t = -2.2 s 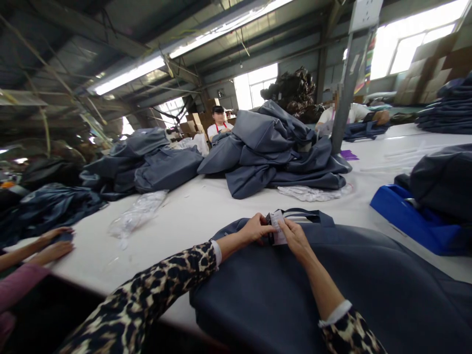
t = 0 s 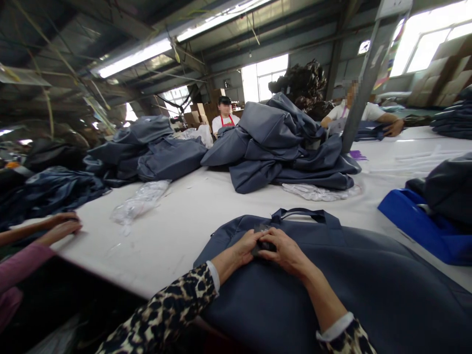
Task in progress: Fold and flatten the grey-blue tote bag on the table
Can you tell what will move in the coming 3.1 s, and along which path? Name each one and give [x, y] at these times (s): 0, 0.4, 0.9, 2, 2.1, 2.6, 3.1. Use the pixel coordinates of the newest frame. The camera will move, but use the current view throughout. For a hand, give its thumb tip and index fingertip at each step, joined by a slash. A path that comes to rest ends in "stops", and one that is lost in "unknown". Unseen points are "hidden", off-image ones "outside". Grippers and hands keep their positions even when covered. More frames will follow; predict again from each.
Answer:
right hand: [261, 253]/[257, 244] [267, 265]/[260, 248] [295, 230]/[295, 220] [289, 299]/[272, 283] [289, 299]/[272, 283] [282, 285]/[273, 272] [274, 296]/[261, 286]

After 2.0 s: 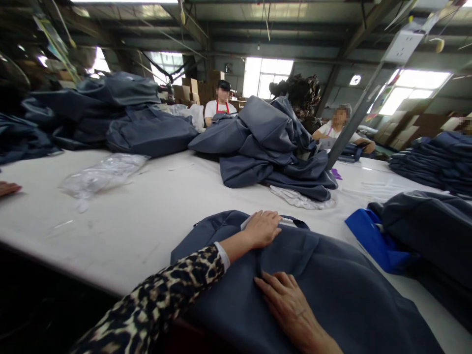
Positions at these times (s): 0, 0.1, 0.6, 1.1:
left hand: [278, 232]/[281, 221] [277, 239]/[282, 227] [249, 251]/[258, 242] [280, 233]/[279, 226]
right hand: [267, 294]/[254, 278] [267, 294]/[254, 279] [266, 282]/[259, 269] [256, 291]/[244, 281]

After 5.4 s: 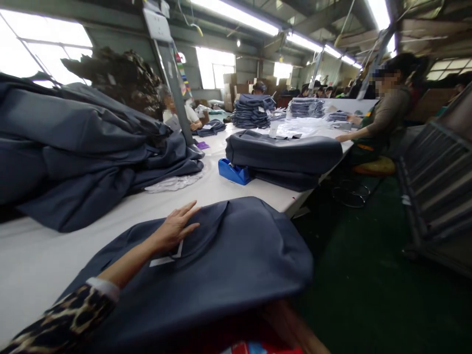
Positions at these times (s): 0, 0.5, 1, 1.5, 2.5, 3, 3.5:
grey-blue tote bag: [203, 261] [185, 245] [191, 245] [186, 248] [199, 243] [189, 240] [210, 175]
left hand: [198, 222]/[202, 208] [182, 228]/[185, 215] [181, 230]/[186, 216] [179, 231]/[184, 216] [188, 231]/[188, 214] [185, 230]/[188, 216] [181, 181]/[182, 163]

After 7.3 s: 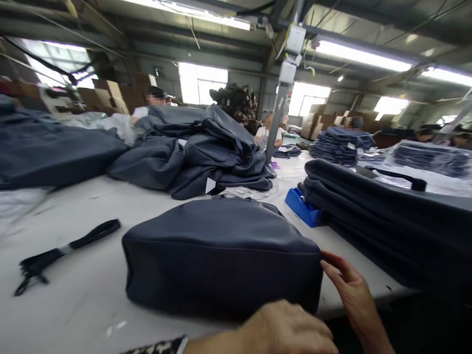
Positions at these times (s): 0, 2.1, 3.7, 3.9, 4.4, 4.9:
grey-blue tote bag: [225, 254] [235, 247] [225, 245] [231, 250] [232, 257] [237, 255]
left hand: outside [220, 269]/[226, 270] [158, 271]/[158, 260] [171, 271]/[170, 273] [165, 307]/[168, 308] [247, 351]/[255, 308]
right hand: [324, 263]/[322, 254] [231, 304]/[217, 292] [235, 255]/[234, 259] [247, 267]/[231, 273] [266, 278]/[249, 273] [279, 263]/[269, 262]

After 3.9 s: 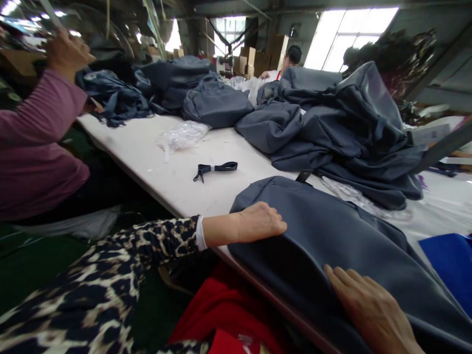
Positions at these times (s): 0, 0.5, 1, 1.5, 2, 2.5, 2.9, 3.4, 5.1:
grey-blue tote bag: [339, 256] [332, 261] [333, 261] [346, 282] [347, 280] [341, 275] [424, 292] outside [346, 270]
left hand: [272, 229]/[272, 231] [258, 250]/[259, 252] [312, 353]/[338, 331] [301, 332]/[317, 312] [303, 325]/[327, 321] [305, 318]/[328, 309] [369, 259]/[375, 248] outside unknown
right hand: [349, 287]/[324, 275] [373, 321]/[346, 293] [404, 325]/[384, 307] outside/[358, 347] outside/[356, 345] outside/[357, 344] outside outside [309, 257]/[308, 236]

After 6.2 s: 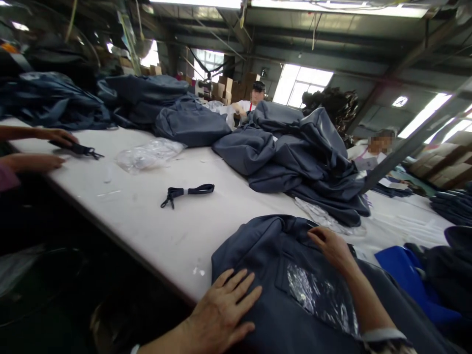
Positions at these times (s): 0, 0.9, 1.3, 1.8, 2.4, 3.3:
grey-blue tote bag: [310, 290] [316, 309] [317, 310] [320, 329] [298, 331] [323, 325]
left hand: [248, 325]/[262, 291] [286, 231]/[286, 229] [285, 233]/[278, 229] [293, 232]/[284, 226] [294, 245]/[281, 247] [280, 245]/[278, 235]
right hand: [308, 237]/[306, 238] [357, 257]/[361, 264] [373, 252]/[376, 269] [381, 256]/[380, 277] [361, 260]/[367, 278] [321, 286]/[327, 268]

